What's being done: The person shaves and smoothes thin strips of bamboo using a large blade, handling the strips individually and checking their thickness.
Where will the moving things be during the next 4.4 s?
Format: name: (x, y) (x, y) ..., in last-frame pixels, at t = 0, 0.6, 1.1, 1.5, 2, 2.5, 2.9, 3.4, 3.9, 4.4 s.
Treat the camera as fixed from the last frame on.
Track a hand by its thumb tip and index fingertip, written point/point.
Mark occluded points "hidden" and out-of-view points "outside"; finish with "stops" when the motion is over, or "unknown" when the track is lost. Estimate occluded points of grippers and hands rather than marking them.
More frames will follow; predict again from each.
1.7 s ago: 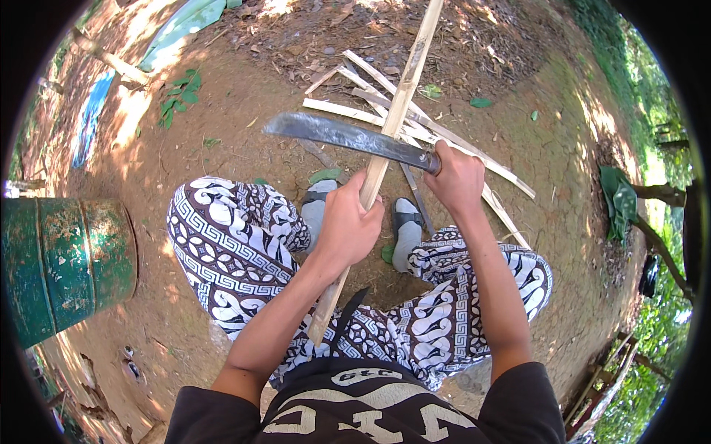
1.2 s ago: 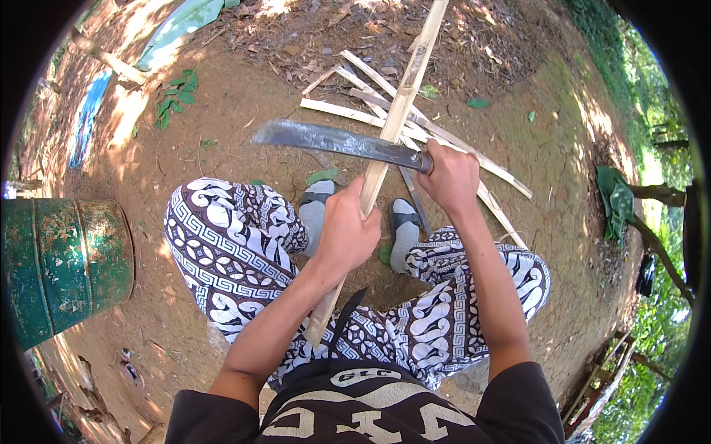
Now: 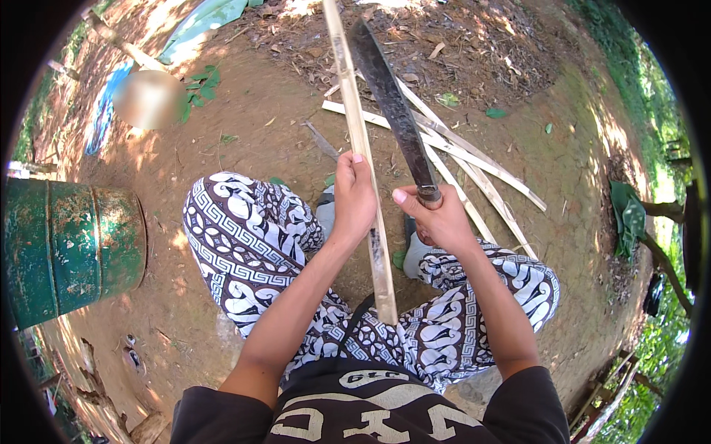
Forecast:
machete: (397, 117) (429, 111) (507, 100) (409, 107) (485, 101) (502, 100) (498, 86) (408, 121) (352, 182) (376, 159)
long bamboo strip: (358, 133) (317, 121) (292, 129) (306, 148) (342, 148) (378, 148) (347, 100) (360, 213) (366, 222) (363, 222)
left hand: (357, 155)/(366, 160) (347, 140)/(339, 137) (355, 141)/(327, 129) (377, 152)/(353, 144) (407, 159)/(412, 166) (385, 153)/(377, 148) (398, 103)/(377, 106) (401, 181)/(396, 187) (396, 196)/(392, 199) (390, 193)/(385, 200)
right hand: (395, 197)/(399, 208) (431, 188)/(436, 200) (495, 155)/(509, 186) (423, 177)/(442, 149) (442, 157)/(449, 161) (460, 155)/(467, 157) (473, 147)/(474, 152) (455, 181)/(465, 188) (426, 201)/(435, 194) (436, 176)/(449, 168)

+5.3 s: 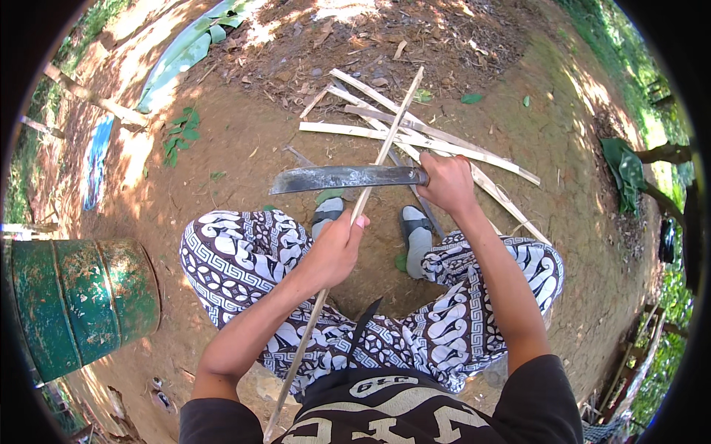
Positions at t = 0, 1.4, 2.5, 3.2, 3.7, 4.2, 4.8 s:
machete: (358, 176) (374, 149) (451, 85) (321, 208) (410, 102) (328, 188) (348, 169)
long bamboo strip: (347, 242) (345, 246) (337, 222) (343, 230) (342, 226) (348, 221) (356, 230)
left hand: (361, 217)/(363, 226) (359, 233)/(362, 244) (345, 190)/(361, 196) (341, 214)/(351, 231) (335, 216)/(334, 237) (341, 215)/(339, 238) (356, 209)/(363, 233)
right hand: (420, 178)/(428, 170) (433, 162)/(437, 160) (450, 144)/(457, 155) (396, 200)/(400, 188) (444, 146)/(455, 146) (407, 186)/(412, 176) (410, 182)/(421, 178)

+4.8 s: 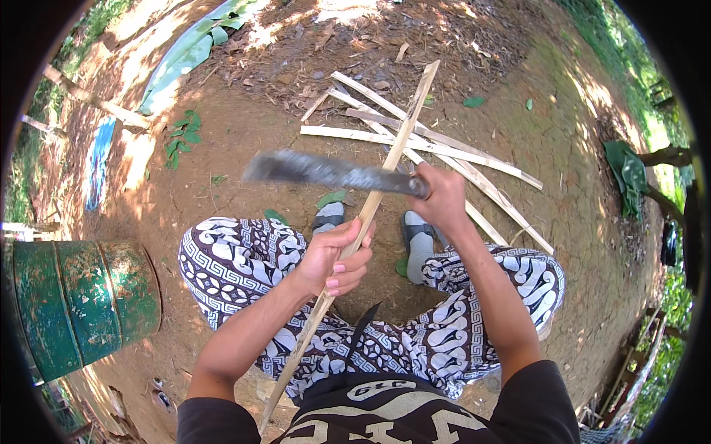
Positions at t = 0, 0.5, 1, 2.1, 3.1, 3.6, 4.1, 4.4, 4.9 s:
machete: (347, 175) (448, 105) (329, 197) (371, 151) (410, 124) (333, 199) (352, 183) (383, 151) (412, 134)
long bamboo strip: (354, 239) (347, 236) (349, 236) (349, 243) (342, 253) (346, 244) (346, 247) stops
left hand: (355, 217)/(361, 241) (343, 227)/(353, 252) (363, 219)/(369, 229) (361, 220)/(362, 229) (353, 232)/(349, 243) (357, 231)/(352, 236) (358, 230)/(351, 232) (358, 235)/(351, 241) (359, 239)/(352, 245)
right hand: (410, 188)/(421, 185) (468, 149)/(477, 153) (401, 207)/(410, 196) (422, 182)/(430, 181) (464, 161)/(471, 157) (399, 198)/(406, 191) (414, 196)/(422, 189) (442, 171)/(448, 171) (459, 160)/(466, 159)

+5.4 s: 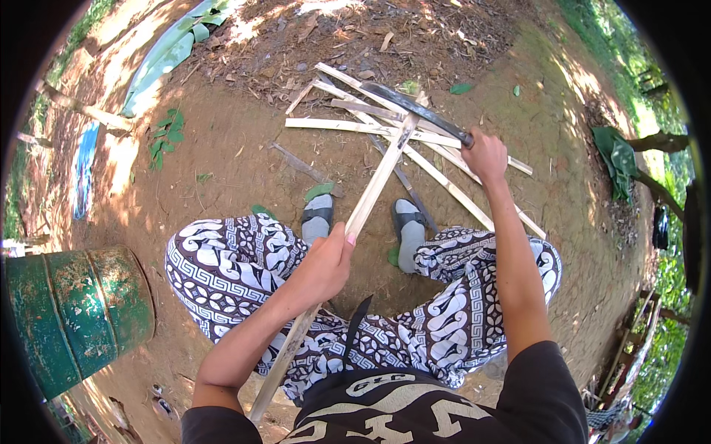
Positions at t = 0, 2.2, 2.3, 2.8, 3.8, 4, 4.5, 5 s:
machete: (424, 113) (194, 166) (137, 239) outside (480, 119) (450, 83) (317, 193) (323, 206)
long bamboo strip: (340, 253) (195, 252) (161, 310) outside (397, 168) (375, 165) (365, 206) (361, 207)
left hand: (352, 235)/(343, 244) (221, 274)/(206, 271) (187, 324)/(178, 324) outside (400, 116)/(415, 126) (375, 121)/(402, 146) (362, 176)/(383, 205) (360, 185)/(372, 209)
right hand: (462, 139)/(468, 140) (255, 257)/(258, 263) (214, 297)/(221, 301) outside (428, 187)/(420, 200) (447, 172)/(461, 193) (399, 212)/(403, 202) (404, 198)/(415, 191)

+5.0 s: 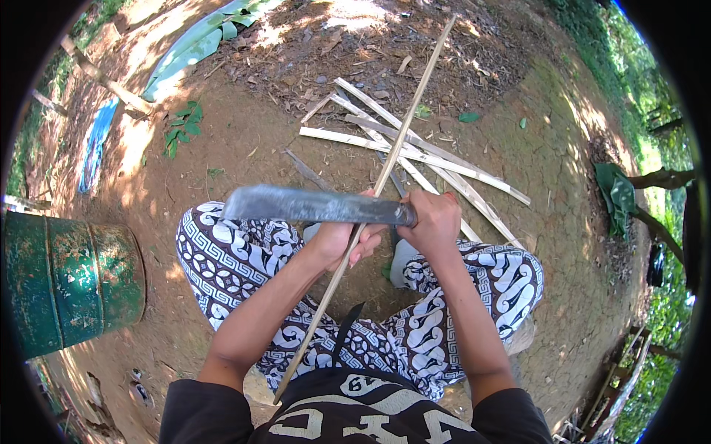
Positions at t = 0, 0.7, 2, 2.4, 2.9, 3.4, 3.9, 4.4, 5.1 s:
machete: (331, 208) (419, 142) (406, 138) (338, 191) (357, 179) (454, 124) (341, 175) (394, 124) (385, 146)
long bamboo strip: (367, 211) (375, 215) (376, 199) (382, 202) (382, 205) (373, 191) (380, 194) (384, 196) (382, 203)
left hand: (368, 191)/(376, 214) (373, 206)/(373, 229) (372, 223)/(385, 231) (389, 258)/(373, 247) (388, 258)/(377, 234) (378, 236)/(376, 224) (382, 259)/(374, 241) (380, 261)/(375, 245) (374, 270)/(375, 249)
right hand: (406, 209)/(416, 203) (453, 189)/(463, 189) (439, 188)/(448, 193) (411, 213)/(424, 205) (422, 198)/(430, 190) (469, 179)/(475, 187) (414, 204)/(423, 199) (418, 198)/(430, 200) (419, 237)/(423, 223)

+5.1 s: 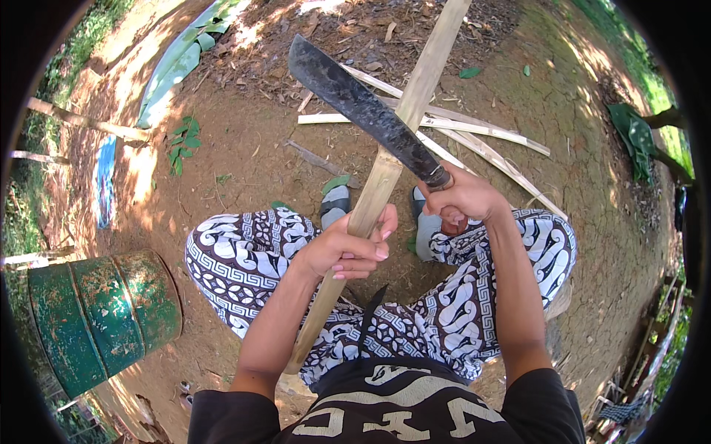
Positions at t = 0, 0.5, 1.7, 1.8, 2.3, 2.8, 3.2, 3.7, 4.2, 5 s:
machete: (375, 120) (461, 72) (443, 95) (450, 94) (374, 138) (381, 135) (391, 133) (352, 165) (338, 176) (350, 168)
long bamboo strip: (380, 183) (339, 150) (285, 199) (284, 195) (299, 225) (298, 220) (305, 223) (303, 238) (300, 242) (303, 245)
left hand: (384, 257)/(381, 234) (342, 124)/(366, 156) (301, 166)/(340, 151) (302, 164)/(345, 157) (321, 176)/(344, 170) (317, 175)/(342, 167) (341, 171)/(352, 166) (342, 179)/(345, 200) (333, 184)/(337, 208) (343, 195)/(340, 216)
right hand: (430, 212)/(433, 195) (439, 147)/(455, 161) (427, 138)/(433, 150) (432, 135)/(438, 149) (397, 199)/(415, 210) (400, 199)/(416, 207) (407, 194)/(422, 204) (390, 216)/(398, 216) (390, 207)/(397, 204) (392, 203)/(396, 200)

